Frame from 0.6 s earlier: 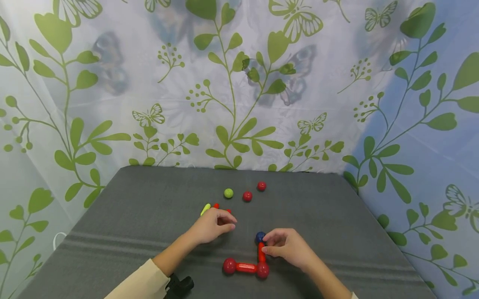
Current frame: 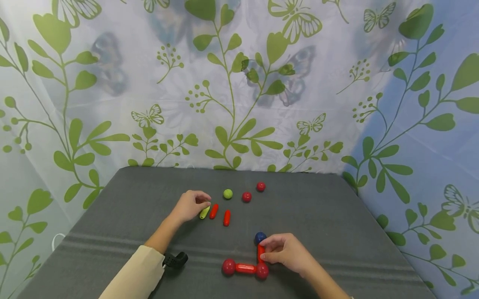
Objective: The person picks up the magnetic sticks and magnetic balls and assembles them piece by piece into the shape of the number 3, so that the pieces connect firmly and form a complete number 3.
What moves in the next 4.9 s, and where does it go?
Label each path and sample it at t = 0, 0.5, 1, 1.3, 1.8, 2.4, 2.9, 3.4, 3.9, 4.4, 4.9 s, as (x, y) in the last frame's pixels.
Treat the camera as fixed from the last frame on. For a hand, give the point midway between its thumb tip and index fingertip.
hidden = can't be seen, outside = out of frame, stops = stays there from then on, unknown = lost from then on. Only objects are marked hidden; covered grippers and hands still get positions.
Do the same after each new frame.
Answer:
lime green magnetic stick: (204, 212) (205, 212) (204, 212) (205, 212) (205, 211) (210, 209) (227, 211) (244, 214) (253, 218) (257, 220) (260, 222)
left hand: (213, 203) (210, 205) (211, 208) (211, 210) (210, 210) (214, 205) (232, 207) (248, 211) (259, 214) (263, 217) (266, 220)

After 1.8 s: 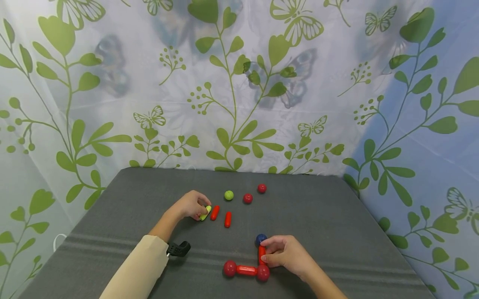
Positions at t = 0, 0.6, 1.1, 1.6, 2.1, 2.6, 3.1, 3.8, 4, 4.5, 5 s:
lime green magnetic stick: (206, 213) (211, 210) (228, 213) (245, 216) (254, 219) (258, 221) (261, 223) stops
left hand: (211, 211) (215, 207) (233, 209) (249, 213) (260, 216) (264, 219) (267, 221) stops

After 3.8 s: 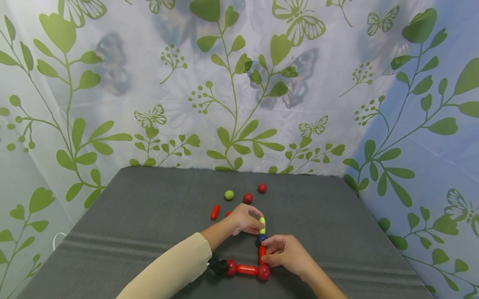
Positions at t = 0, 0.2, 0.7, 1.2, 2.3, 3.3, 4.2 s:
left hand: (268, 224) (268, 224) (268, 225) (268, 225) (247, 200) (233, 193) (237, 196)
right hand: (265, 254) (265, 254) (265, 253) (266, 246) (265, 242) stops

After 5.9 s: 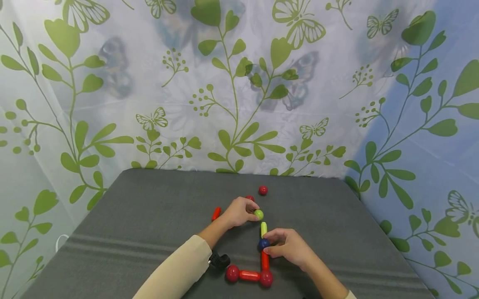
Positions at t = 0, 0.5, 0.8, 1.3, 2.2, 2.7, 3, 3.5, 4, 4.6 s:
left hand: (263, 216) (265, 217) (265, 218) (266, 219) (266, 219) (253, 213) (244, 211) (231, 211) (223, 211) (223, 211)

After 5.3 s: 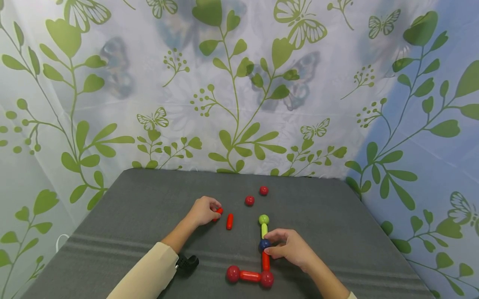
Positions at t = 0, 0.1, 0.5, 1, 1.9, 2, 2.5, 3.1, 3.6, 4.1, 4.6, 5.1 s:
red magnetic stick: (219, 213) (219, 214) (220, 212) (222, 212) (240, 212) (241, 212) (246, 211) (252, 216) (253, 218) stops
left hand: (223, 214) (223, 214) (224, 214) (229, 211) (246, 213) (247, 214) (252, 214) (257, 218) (257, 221) stops

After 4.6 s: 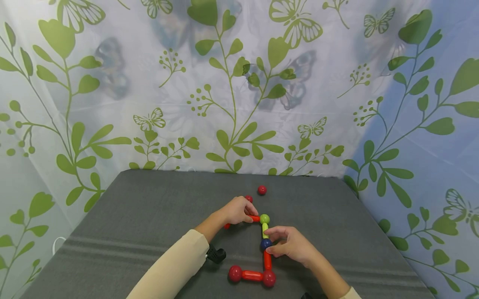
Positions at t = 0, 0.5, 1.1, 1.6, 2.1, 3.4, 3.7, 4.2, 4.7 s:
red magnetic ball: (249, 199) (249, 199) (249, 199) (249, 199) (248, 200) (247, 201) (245, 203) (241, 210) (239, 215)
left hand: (259, 221) (258, 220) (257, 217) (253, 202) (251, 200) (252, 202) (250, 205) (245, 212) (244, 217)

